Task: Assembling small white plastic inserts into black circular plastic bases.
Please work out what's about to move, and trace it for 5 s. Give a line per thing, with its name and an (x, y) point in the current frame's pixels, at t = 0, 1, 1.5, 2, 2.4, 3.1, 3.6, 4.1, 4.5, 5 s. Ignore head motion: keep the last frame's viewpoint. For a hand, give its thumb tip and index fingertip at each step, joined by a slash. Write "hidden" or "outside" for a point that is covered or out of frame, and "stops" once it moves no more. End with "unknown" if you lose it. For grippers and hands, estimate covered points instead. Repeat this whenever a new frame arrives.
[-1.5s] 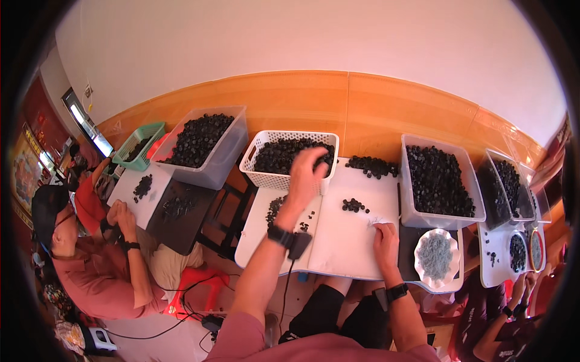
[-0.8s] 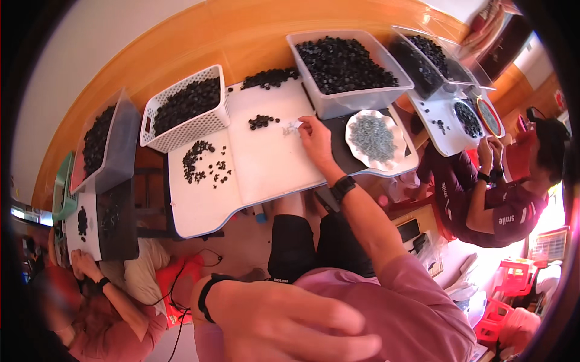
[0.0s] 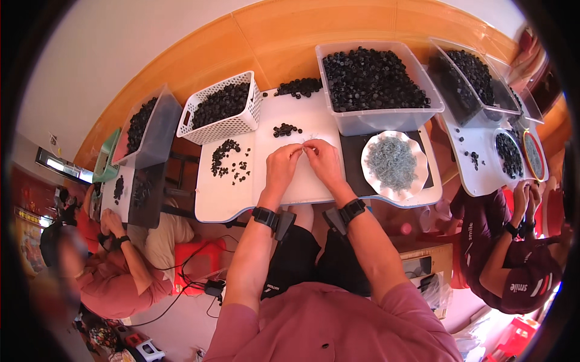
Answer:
black circular plastic base: hidden (300, 132) (303, 147) (308, 153) (306, 153) (307, 149) hidden hidden hidden hidden
left hand: (299, 151)/(300, 147) (297, 136)/(297, 126) (305, 150)/(303, 142) (310, 156)/(307, 149) (309, 156)/(306, 148) (307, 156)/(303, 147) (292, 140)/(287, 131) (300, 151)/(296, 142) (303, 157)/(299, 147) (305, 157)/(300, 145)
right hand: (308, 149)/(307, 145) (317, 144)/(319, 141) (316, 146)/(317, 143) (313, 149)/(314, 147) (309, 152)/(311, 149) (310, 151)/(309, 148) (316, 146)/(317, 143) (316, 148)/(317, 145) (308, 152)/(310, 147) (307, 153)/(308, 149)

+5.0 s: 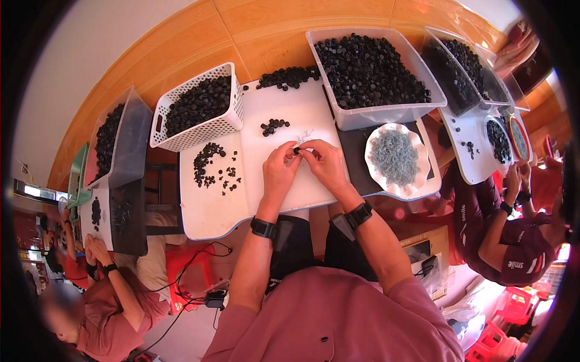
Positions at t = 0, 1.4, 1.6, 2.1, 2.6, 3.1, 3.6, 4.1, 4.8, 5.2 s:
left hand: (300, 155)/(294, 143) (299, 155)/(294, 146) (299, 155)/(294, 146) (301, 155)/(296, 145) (304, 155)/(297, 145) (304, 155)/(298, 144) (302, 156)/(296, 147) (301, 156)/(296, 149) (295, 151)/(292, 143) (284, 147)/(284, 142)

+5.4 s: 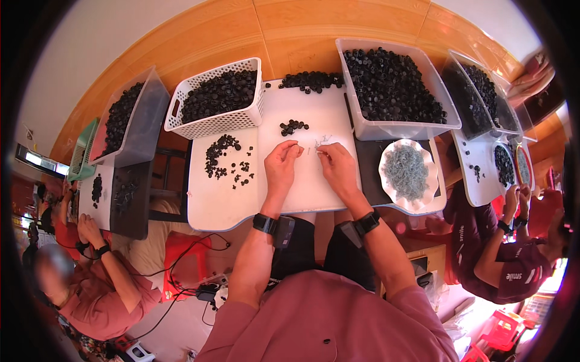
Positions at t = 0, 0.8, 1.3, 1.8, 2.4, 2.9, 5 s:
black circular plastic base: hidden hidden hidden (310, 137) (309, 150) stops
left hand: (295, 146)/(296, 143) (281, 132)/(280, 126) (300, 128)/(302, 117) (309, 141)/(309, 133) (311, 154)/(308, 148) stops
right hand: (322, 155)/(320, 148) (317, 154)/(321, 152) (329, 142)/(331, 141) (327, 144)/(329, 142) (319, 148)/(320, 145) stops

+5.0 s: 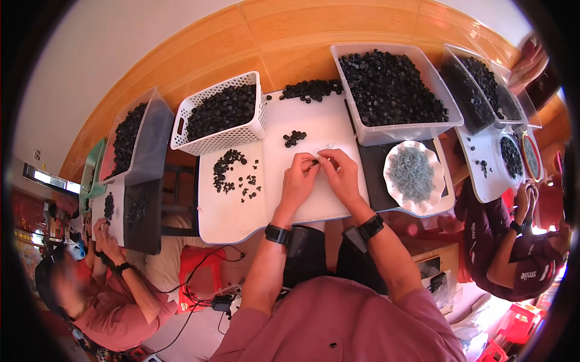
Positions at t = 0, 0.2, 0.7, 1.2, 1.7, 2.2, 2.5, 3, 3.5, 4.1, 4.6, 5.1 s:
left hand: (318, 165)/(312, 158) (315, 165)/(311, 158) (317, 165)/(313, 158) (288, 150)/(277, 138) (309, 162)/(304, 153) (315, 166)/(311, 156) stops

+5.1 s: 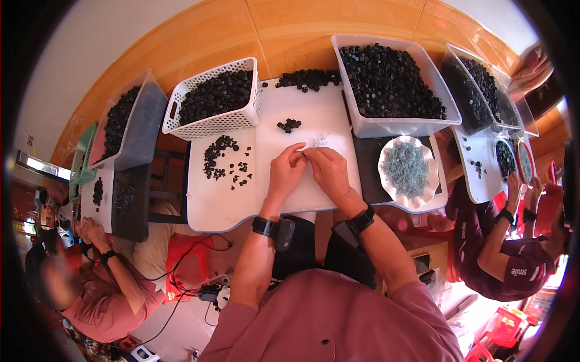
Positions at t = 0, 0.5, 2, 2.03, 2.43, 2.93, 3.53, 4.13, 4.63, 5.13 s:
black circular plastic base: hidden hidden hidden hidden (289, 130) (305, 143) (313, 152) stops
left hand: (306, 156)/(304, 145) (303, 150)/(304, 146) (276, 125)/(281, 116) (283, 131)/(289, 123) (287, 134)/(290, 129) (305, 147)/(302, 140) (315, 155)/(311, 147) stops
right hand: (312, 157)/(309, 151) (333, 142)/(333, 137) (331, 142)/(332, 140) (330, 142)/(332, 140) (328, 144)/(330, 142) (321, 147)/(321, 144) (320, 149)/(321, 146) stops

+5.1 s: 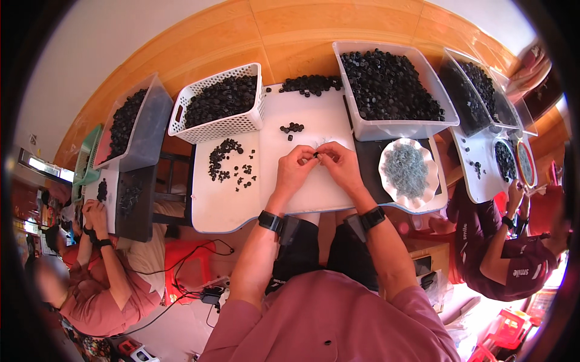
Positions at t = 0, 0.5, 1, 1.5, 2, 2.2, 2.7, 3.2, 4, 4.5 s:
black circular plastic base: hidden hidden (295, 140) (309, 154) (311, 155) (311, 156) (312, 155) (312, 156) (312, 158) hidden
left hand: (317, 159)/(314, 152) (300, 146)/(296, 136) (295, 146)/(294, 138) (309, 159)/(307, 150) stops
right hand: (321, 156)/(319, 149) (322, 152)/(322, 148) (328, 150)/(329, 143) (321, 156)/(321, 150) (318, 157)/(318, 152) (318, 158)/(318, 153) (320, 156)/(318, 151) (320, 157)/(318, 151) (320, 160)/(317, 157) (317, 159)/(315, 152)

